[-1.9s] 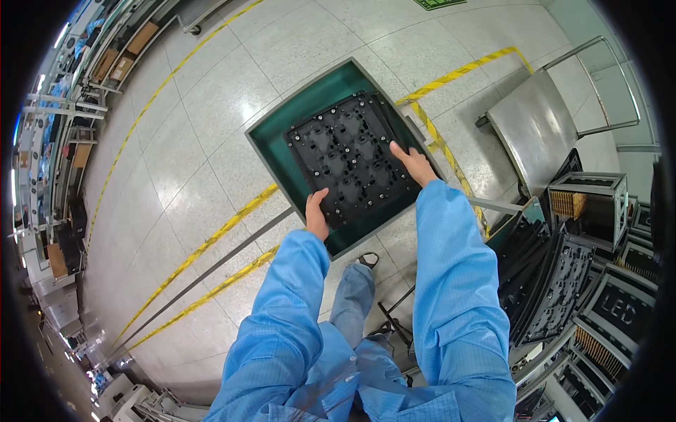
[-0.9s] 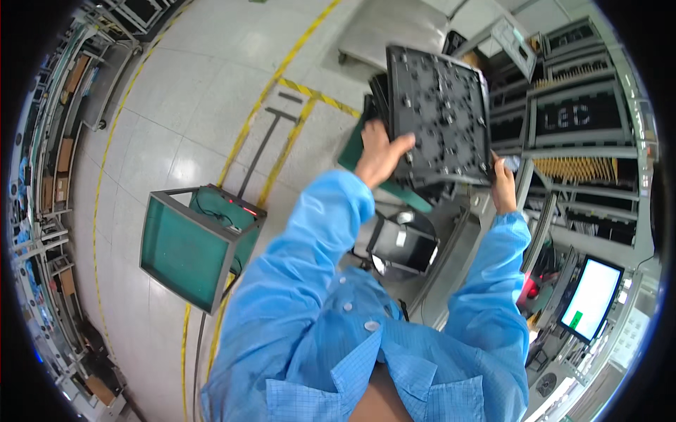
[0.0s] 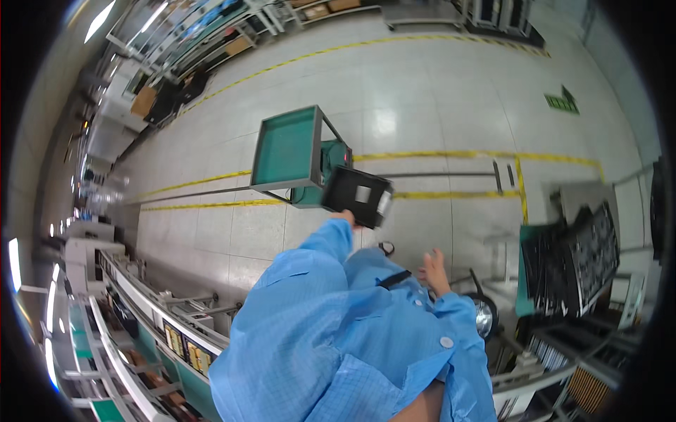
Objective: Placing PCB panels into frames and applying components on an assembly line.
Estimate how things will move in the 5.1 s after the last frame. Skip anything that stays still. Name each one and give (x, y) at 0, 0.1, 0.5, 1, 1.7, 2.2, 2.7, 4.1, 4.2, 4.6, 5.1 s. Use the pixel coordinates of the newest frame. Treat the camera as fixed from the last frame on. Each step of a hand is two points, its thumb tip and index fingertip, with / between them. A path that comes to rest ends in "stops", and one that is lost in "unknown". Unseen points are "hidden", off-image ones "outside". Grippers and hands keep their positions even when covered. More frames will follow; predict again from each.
small black plastic bin: (358, 196) (270, 180) (211, 155) (211, 155) hidden hidden hidden hidden hidden hidden hidden
round black stool: (478, 314) (478, 314) (478, 314) (478, 314) (478, 314) (448, 327) (416, 323) hidden hidden hidden hidden
left hand: (339, 225)/(329, 218) (271, 192)/(267, 195) (245, 184)/(250, 188) (307, 236)/(304, 233) (365, 190)/(364, 193) (444, 318)/(454, 311) (429, 319)/(439, 319) (477, 313)/(483, 311) (478, 305)/(484, 302) (477, 289)/(483, 285) outside
right hand: (416, 252)/(421, 245) (410, 243)/(412, 237) (435, 288)/(433, 290) (420, 269)/(424, 268) (359, 343)/(357, 340) (375, 402)/(375, 405) (374, 408)/(371, 404) (357, 333)/(349, 331) (355, 323)/(349, 321) (344, 296)/(343, 291) (367, 419)/(369, 413)

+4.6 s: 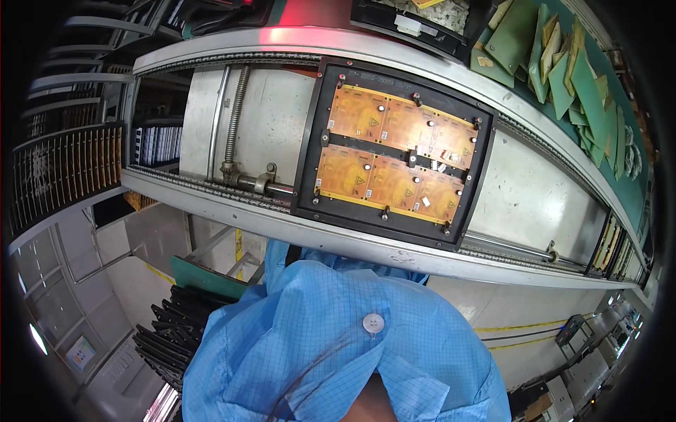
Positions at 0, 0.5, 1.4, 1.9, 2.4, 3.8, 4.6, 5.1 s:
small white connector: hidden hidden hidden hidden (337, 105) (392, 96) (398, 102) (397, 100)
small white connector: hidden hidden hidden (465, 130) (440, 119) (463, 118) (437, 112) (437, 114)
left hand: (283, 275)/(275, 270) (182, 307)/(256, 292) outside/(262, 413) (422, 142)/(409, 127) (337, 103)/(335, 98) (382, 100)/(387, 94) (391, 129)/(392, 118) (365, 127)/(365, 120)
right hand: (437, 297)/(435, 298) (506, 235)/(495, 220) (441, 152)/(440, 142) (470, 134)/(462, 124) (450, 117)/(447, 108) (472, 121)/(467, 112) (448, 110)/(441, 99) (445, 112)/(445, 100)

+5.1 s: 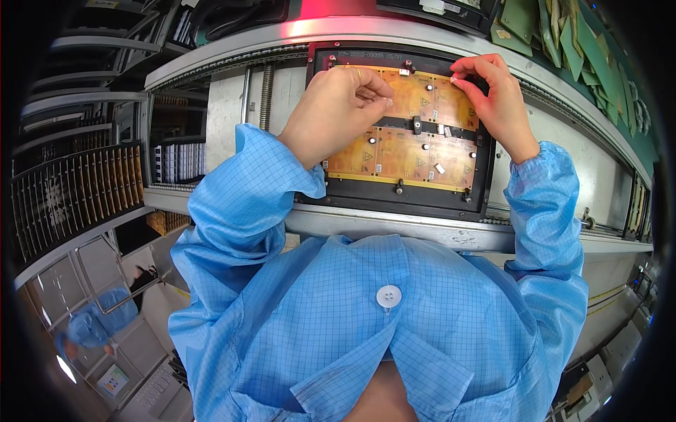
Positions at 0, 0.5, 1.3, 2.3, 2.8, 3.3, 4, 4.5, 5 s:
small white connector: (453, 79) (472, 87) stops
small white connector: (439, 168) (439, 168) (439, 168) (439, 168) (459, 171) (476, 144) stops
left hand: (384, 103)/(383, 98) (392, 126)/(395, 114) (401, 138)/(403, 133) (437, 115)/(440, 104) (457, 117)/(457, 111) (366, 67)/(370, 62) (367, 69)/(376, 65) (375, 68)/(382, 65) (380, 69)/(386, 66)
right hand: (460, 81)/(457, 68) (458, 127)/(454, 110) (481, 127)/(473, 114) (471, 146)/(471, 137) (466, 175)/(466, 163) (483, 149)/(485, 141) (476, 164)/(483, 154) (458, 162)/(457, 150) (439, 144)/(433, 132)

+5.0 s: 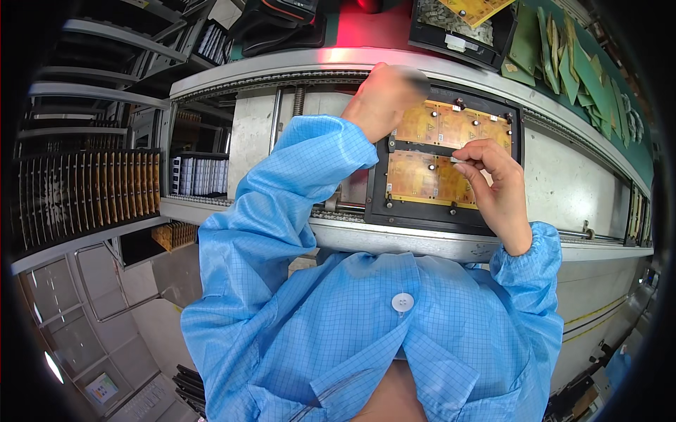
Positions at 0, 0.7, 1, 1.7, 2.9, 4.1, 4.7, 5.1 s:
black carrier frame with yellow PCB panels: (451, 153) (451, 153) (451, 153) (489, 163) (515, 167) stops
green rectangular cover plate: hidden hidden hidden hidden (611, 83) (507, 160) (514, 156) (514, 156)
left hand: (409, 99)/(414, 97) (415, 104)/(421, 94) (390, 100)/(400, 89) (388, 163)/(403, 153) (421, 177)/(441, 158) (432, 180)/(444, 165) (431, 177)/(441, 163) (421, 170)/(433, 157)
right hand: (463, 166)/(460, 156) (422, 154)/(420, 150) (420, 154)/(417, 151) (555, 103)/(569, 100) (633, 120)/(612, 88) (492, 208)/(514, 181) (562, 146)/(565, 140) (598, 96)/(593, 97)

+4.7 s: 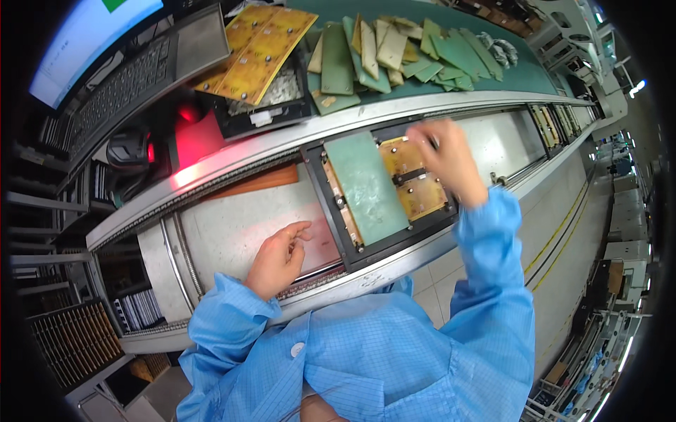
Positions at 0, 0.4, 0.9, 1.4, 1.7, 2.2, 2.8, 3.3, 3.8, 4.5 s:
green rectangular cover plate: hidden (449, 58) (455, 141) (422, 173) (434, 169) stops
left hand: (301, 243)/(307, 226) (292, 241)/(298, 224) (295, 240)/(303, 224) (296, 240)/(302, 227) (296, 241)/(302, 228) (388, 225)/(397, 178) (434, 219)/(443, 178) (435, 216)/(444, 176) (437, 215)/(445, 173) (430, 167)/(430, 136)
right hand: (414, 143)/(416, 133) (452, 59)/(448, 63) (472, 154)/(465, 140) (453, 177)/(443, 165) (450, 185)/(444, 168) (464, 204)/(457, 196) (455, 209)/(454, 201) (459, 207)/(458, 202) (462, 208)/(461, 202) (470, 191)/(466, 175)

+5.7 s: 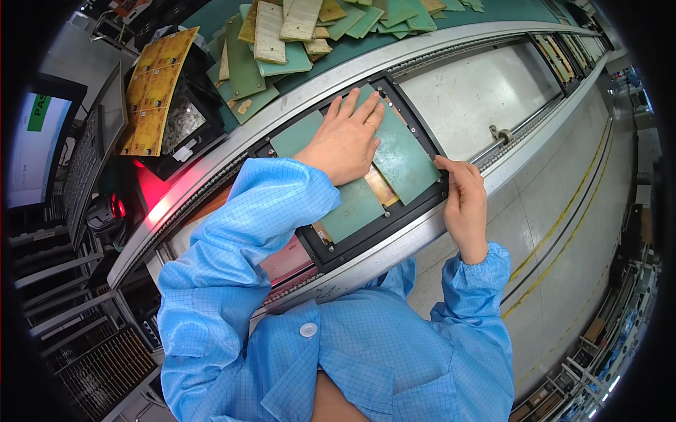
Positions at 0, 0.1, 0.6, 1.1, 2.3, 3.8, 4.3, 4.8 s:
empty black PCB carrier frame: hidden hidden hidden hidden hidden outside (174, 347) (225, 263)
black carrier frame with yellow PCB panels: (354, 167) (354, 167) (354, 167) (358, 163) (436, 133) hidden (436, 134) (436, 134)
left hand: (373, 138)/(380, 104) (374, 138)/(381, 105) (378, 134)/(385, 102) (241, 170)/(257, 157) (360, 210)/(367, 194) outside (213, 397)/(191, 367) (158, 299)/(194, 284)
right hand: (457, 177)/(442, 161) (458, 176)/(444, 161) (397, 173)/(392, 150) (405, 134)/(378, 113) (433, 116)/(434, 113) (246, 288)/(235, 270) (205, 321)/(185, 288) (277, 222)/(257, 189)

